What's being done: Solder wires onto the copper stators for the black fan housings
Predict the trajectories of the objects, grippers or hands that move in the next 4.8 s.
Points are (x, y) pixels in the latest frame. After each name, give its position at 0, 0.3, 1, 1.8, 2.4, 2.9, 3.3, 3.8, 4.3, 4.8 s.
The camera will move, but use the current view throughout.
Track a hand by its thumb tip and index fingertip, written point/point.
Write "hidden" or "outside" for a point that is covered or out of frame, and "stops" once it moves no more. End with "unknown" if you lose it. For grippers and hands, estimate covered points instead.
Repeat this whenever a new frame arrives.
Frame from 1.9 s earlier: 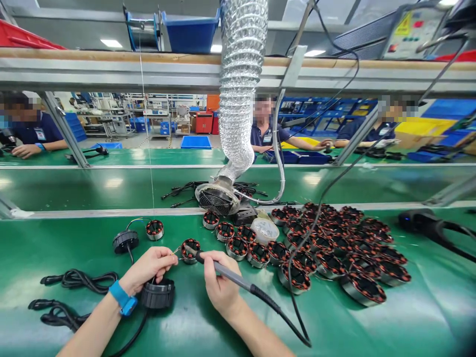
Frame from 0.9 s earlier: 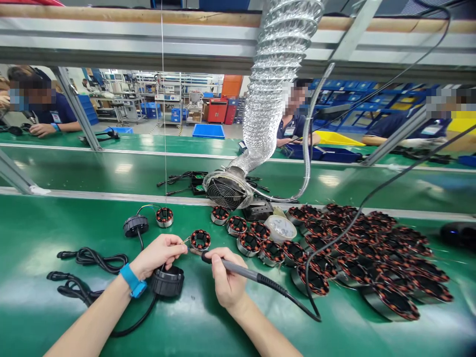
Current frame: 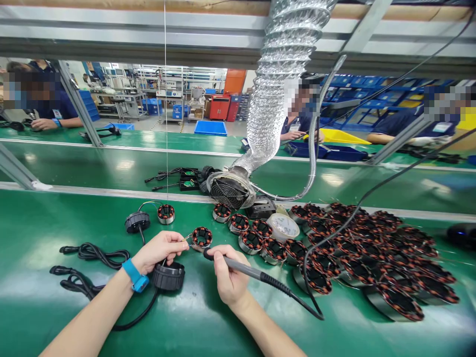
soldering iron: (232, 263) (233, 263) (230, 254) (211, 246) (213, 245) (220, 244) (220, 242) (216, 241) (214, 243) (212, 243)
right hand: (217, 252)/(208, 256) (218, 252)/(209, 254) (220, 241)/(212, 236) (198, 247)/(200, 224) (198, 246)/(200, 224) (208, 243)/(209, 229) (207, 243)/(210, 225) (203, 245)/(207, 226) (200, 248)/(204, 225) (197, 250)/(203, 226)

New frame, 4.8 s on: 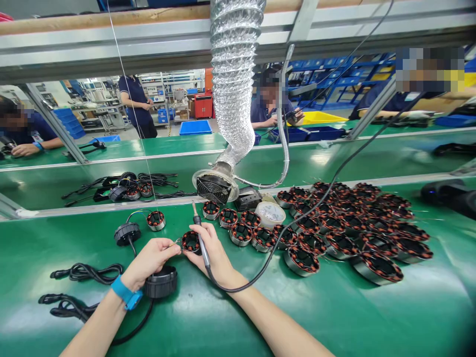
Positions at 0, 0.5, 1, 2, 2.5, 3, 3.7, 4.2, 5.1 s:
black fan housing with cable: (161, 282) (160, 282) (162, 285) (157, 280) (157, 277) (160, 271) (161, 272) stops
thin solder wire: (145, 159) (144, 159) (144, 156) (138, 150) (136, 150) (142, 152) (140, 152) stops
left hand: (185, 246)/(174, 254) (183, 243)/(178, 252) (175, 243)/(173, 253) (173, 245)/(168, 253) (173, 240)/(171, 252) (177, 239)/(169, 247) (177, 239)/(171, 245) (179, 238)/(173, 245) (178, 234)/(178, 241)

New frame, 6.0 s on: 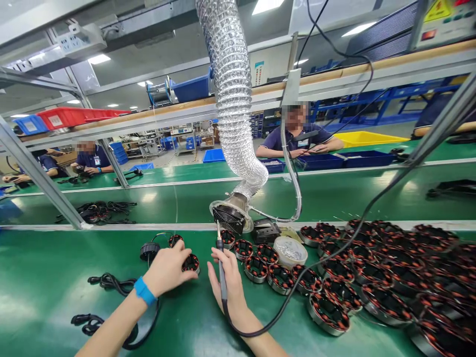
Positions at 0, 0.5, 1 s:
soldering iron: (222, 270) (234, 266) (374, 241)
copper-wound stator: (190, 265) (184, 253) (180, 206)
left hand: (196, 271)/(191, 254) (182, 259)/(185, 244) (184, 209)/(181, 206)
right hand: (215, 264)/(212, 250) (227, 258)/(222, 246) (365, 224)/(350, 233)

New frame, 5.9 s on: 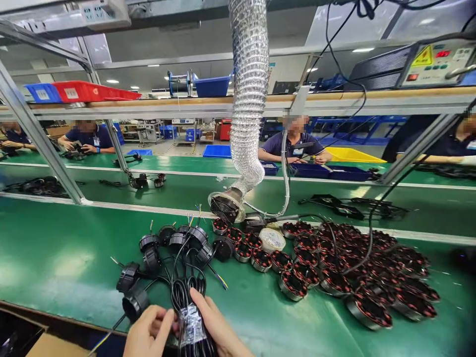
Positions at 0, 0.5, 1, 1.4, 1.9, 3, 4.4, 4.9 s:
right hand: (192, 286)/(185, 299) (193, 285)/(184, 295) (192, 285)/(186, 283) (192, 272)/(199, 249) (165, 258)/(164, 235) (244, 280)/(253, 272) (187, 234)/(182, 229) (188, 238)/(185, 235)

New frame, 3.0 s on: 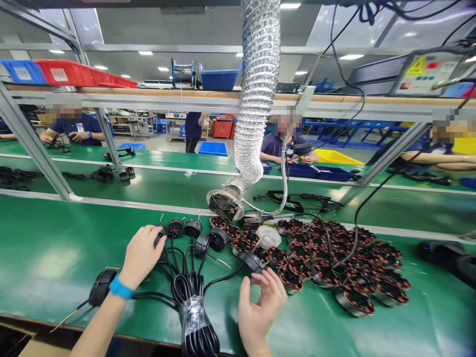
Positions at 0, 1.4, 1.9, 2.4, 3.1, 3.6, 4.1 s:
left hand: (162, 238)/(163, 233) (163, 222)/(156, 215) (155, 237)/(148, 232) (147, 273)/(141, 242) (143, 252)/(148, 244) (139, 243)/(136, 228) (135, 248)/(129, 236)
right hand: (247, 277)/(256, 269) (186, 232)/(181, 226) (189, 235)/(185, 232) (166, 262)/(162, 261) (164, 249)/(164, 248) (162, 247)/(158, 246) (164, 240)/(164, 245)

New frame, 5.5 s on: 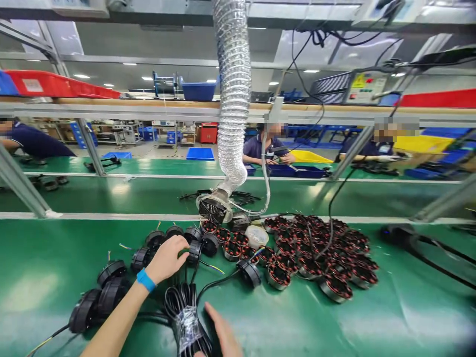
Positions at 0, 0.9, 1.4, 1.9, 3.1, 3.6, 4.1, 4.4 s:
bundle of black fan housings with cables: (185, 316) (156, 297) (156, 296) (156, 295) (155, 296) (154, 294) stops
left hand: (185, 252)/(190, 249) (137, 250)/(143, 231) (130, 238)/(133, 233) (129, 232)/(136, 227) (121, 236)/(120, 234) (118, 237)/(122, 232) (133, 226)/(131, 224) (142, 219)/(144, 220)

